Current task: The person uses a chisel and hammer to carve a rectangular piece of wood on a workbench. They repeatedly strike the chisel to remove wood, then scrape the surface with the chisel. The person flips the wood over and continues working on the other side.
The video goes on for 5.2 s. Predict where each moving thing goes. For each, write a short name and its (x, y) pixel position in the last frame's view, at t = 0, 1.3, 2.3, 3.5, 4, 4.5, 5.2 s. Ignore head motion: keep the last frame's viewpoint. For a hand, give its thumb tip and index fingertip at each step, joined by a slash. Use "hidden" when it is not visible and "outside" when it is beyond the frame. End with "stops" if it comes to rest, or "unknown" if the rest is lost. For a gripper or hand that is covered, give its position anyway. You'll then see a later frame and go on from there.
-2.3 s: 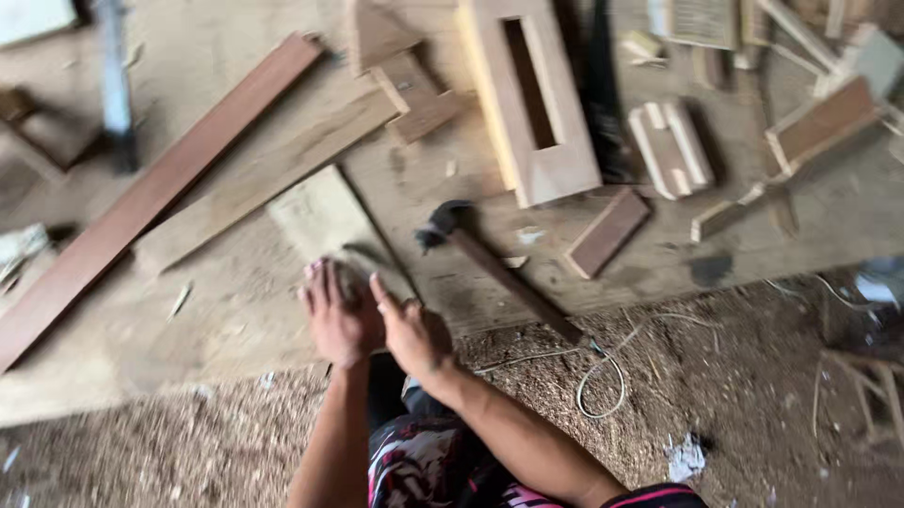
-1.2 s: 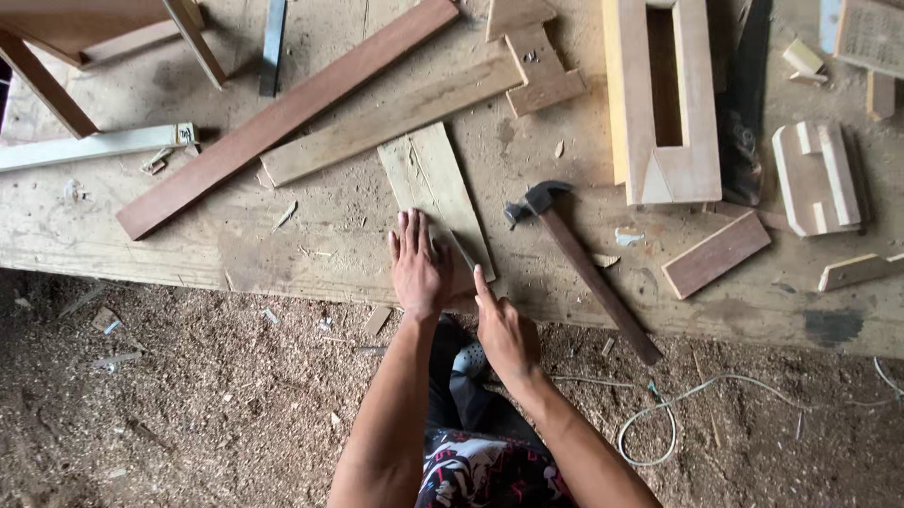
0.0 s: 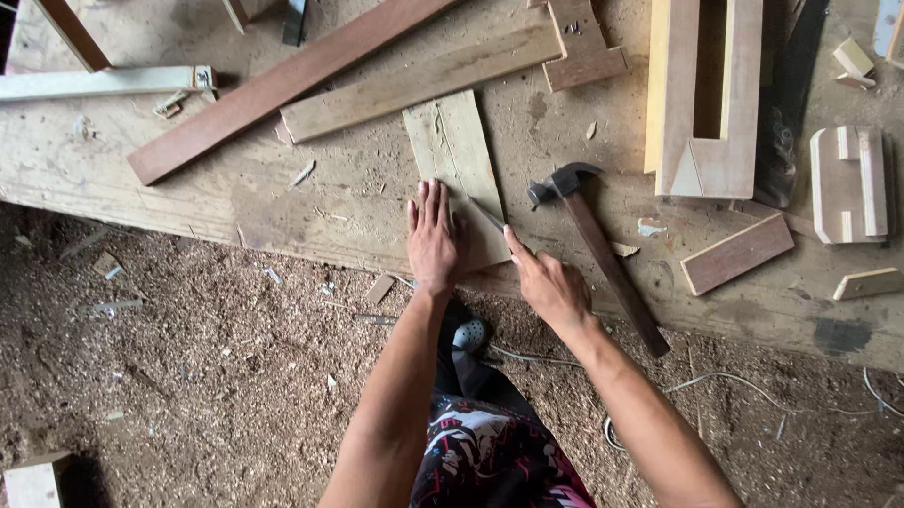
pale rectangular wooden board: (458, 181) (464, 181) (458, 183) (465, 175) (448, 153) (464, 164) (461, 147)
yellow-handled chisel: (508, 233) (520, 229) (506, 231) (483, 183) (475, 184) (473, 146) (464, 116)
left hand: (459, 212)/(437, 181) (462, 214)/(443, 185) (463, 213)/(441, 183) (469, 209)/(445, 179) (463, 196)/(435, 166) (461, 208)/(450, 172) (461, 206)/(450, 169)
right hand: (518, 261)/(511, 229) (540, 258)/(523, 228) (512, 261)/(511, 230) (482, 215)/(487, 182) (476, 208)/(480, 173) (478, 178)/(479, 139) (471, 173)/(471, 130)

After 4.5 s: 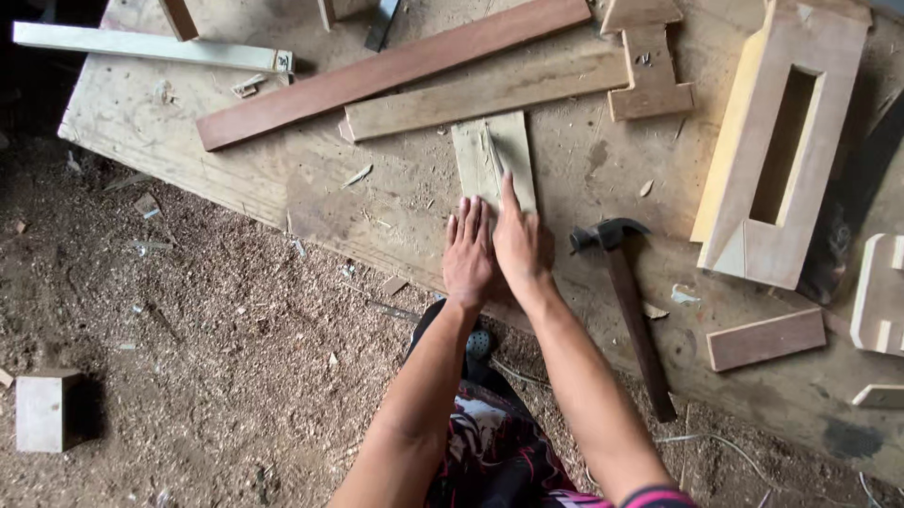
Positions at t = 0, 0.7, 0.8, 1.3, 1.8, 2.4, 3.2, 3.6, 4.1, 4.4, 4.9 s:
pale rectangular wooden board: (496, 195) (496, 178) (492, 186) (491, 196) (500, 203) (501, 209) (499, 203) (501, 213) (500, 207) stops
yellow-handled chisel: (507, 179) (503, 151) (502, 172) (511, 199) (557, 271) (555, 274) (549, 277) (515, 276) (507, 268) (508, 274) (502, 251)
left hand: (486, 235)/(481, 198) (486, 233)/(482, 196) (487, 235)/(479, 200) (492, 232)/(475, 201) (465, 231)/(444, 197) (470, 167)/(466, 129) (464, 174)/(517, 161) (487, 256)/(454, 217) (494, 257)/(464, 219) stops
right hand: (507, 210)/(515, 174) (501, 206)/(508, 165) (505, 207)/(506, 166) (509, 224)/(519, 192) (550, 299)/(559, 293) (551, 300)/(555, 295) (549, 305)/(554, 297) (520, 298)/(528, 281) (512, 292)/(523, 272) (510, 290)/(521, 272) (504, 271)/(517, 255)

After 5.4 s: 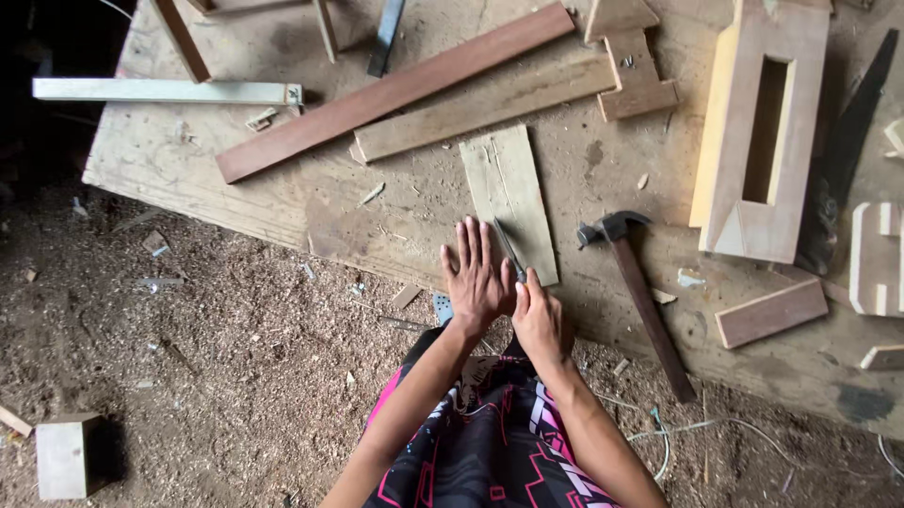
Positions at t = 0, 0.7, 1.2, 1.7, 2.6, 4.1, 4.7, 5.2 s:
yellow-handled chisel: (516, 264) (515, 244) (504, 216) (503, 226) (499, 222) (480, 223) (478, 215) (476, 208)
left hand: (506, 253)/(480, 215) (508, 255)/(481, 215) (501, 272)/(480, 229) (504, 261)/(485, 218) (488, 261)/(480, 226) (483, 245)/(455, 170) (478, 235)/(458, 172) (475, 227)/(457, 169)
right hand: (518, 269)/(527, 253) (511, 259)/(523, 246) (508, 251)/(520, 234) (497, 228)/(510, 218) (499, 243)/(510, 227) (477, 238)/(488, 233) (473, 232)/(484, 227) (471, 226)/(483, 221)

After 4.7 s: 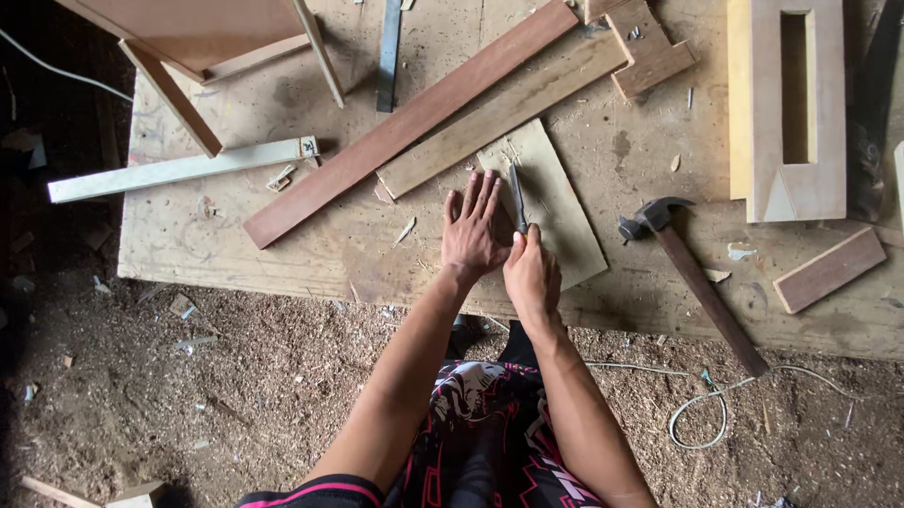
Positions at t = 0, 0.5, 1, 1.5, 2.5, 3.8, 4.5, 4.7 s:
pale rectangular wooden board: (541, 207) (541, 199) (540, 198) (543, 201) (539, 190) stops
yellow-handled chisel: (521, 216) (519, 210) (520, 199) (528, 219) (522, 189) stops
left hand: (522, 236)/(497, 174) (519, 228)/(495, 172) (519, 221)/(498, 170) (530, 238)/(494, 169) (527, 224)/(508, 168) (521, 210)/(516, 168) (524, 217)/(509, 172) (514, 213)/(511, 169)
right hand: (519, 234)/(528, 228) (517, 228)/(527, 221) (518, 221)/(526, 221) (523, 245)/(534, 212) (523, 219)/(527, 191) stops

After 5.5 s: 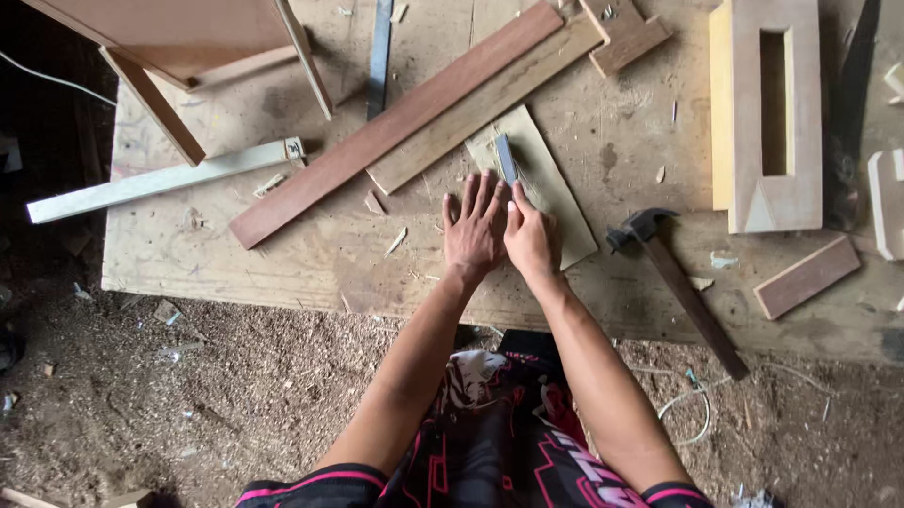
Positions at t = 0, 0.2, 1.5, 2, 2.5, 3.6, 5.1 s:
pale rectangular wooden board: (533, 193) (530, 193) (536, 194) (543, 194) (544, 187) (508, 260) (487, 261)
yellow-handled chisel: (516, 183) (509, 183) (512, 178) (593, 230) (614, 231) (590, 242) (564, 273)
left hand: (506, 230)/(498, 181) (508, 226)/(498, 178) (514, 229)/(508, 182) (531, 230)/(498, 178) (571, 267)/(563, 225) (459, 265)/(420, 245) (447, 231)/(418, 214)
right hand: (508, 207)/(512, 184) (512, 207)/(517, 180) (505, 196)/(514, 176) (588, 250)/(595, 237) (622, 248)/(625, 237) (613, 254)/(605, 234) (575, 289)/(573, 267)

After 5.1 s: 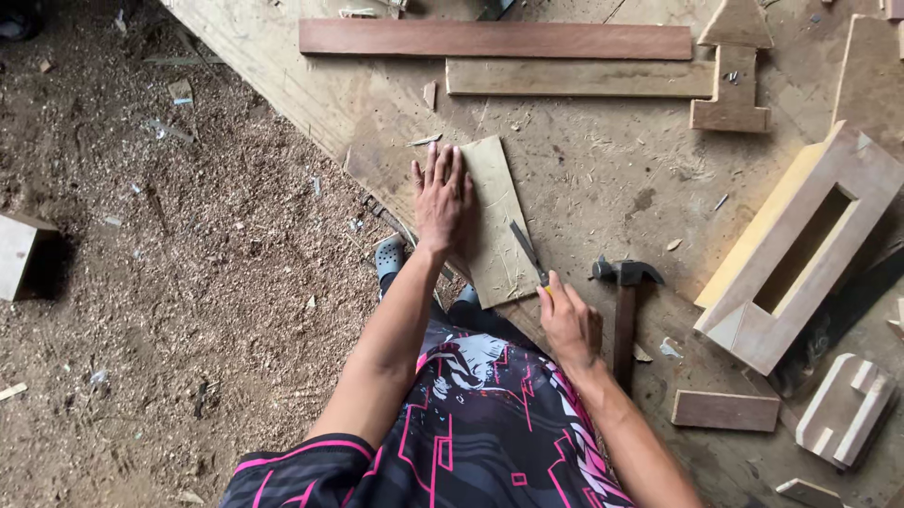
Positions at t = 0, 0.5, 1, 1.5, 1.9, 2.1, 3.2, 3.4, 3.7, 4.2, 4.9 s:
pale rectangular wooden board: (482, 222) (492, 218) (490, 220) (492, 215) (497, 215) (496, 218) (498, 217) (504, 218) (502, 223) (482, 225) (478, 239)
yellow-handled chisel: (538, 268) (543, 252) (528, 250) (525, 237) (579, 255) (624, 277) (594, 297) (632, 290) (663, 308) stops
left hand: (467, 173)/(453, 143) (468, 177)/(457, 146) (472, 176)/(458, 147) (471, 178)/(455, 148) (460, 186)/(446, 163) (491, 268)/(479, 239) (511, 305)/(500, 236) (515, 307)/(505, 239) (523, 291)/(534, 231) (484, 272)/(542, 221) (503, 261)/(520, 226)
right hand: (539, 286)/(548, 269) (546, 276)/(558, 253) (529, 269)/(535, 249) (524, 258)/(532, 240) (595, 290)/(603, 273) (639, 287)/(654, 281) (580, 289)/(593, 281) (663, 299)/(649, 300) (695, 343)/(672, 336) (629, 321)/(614, 310) (533, 279)/(548, 261)

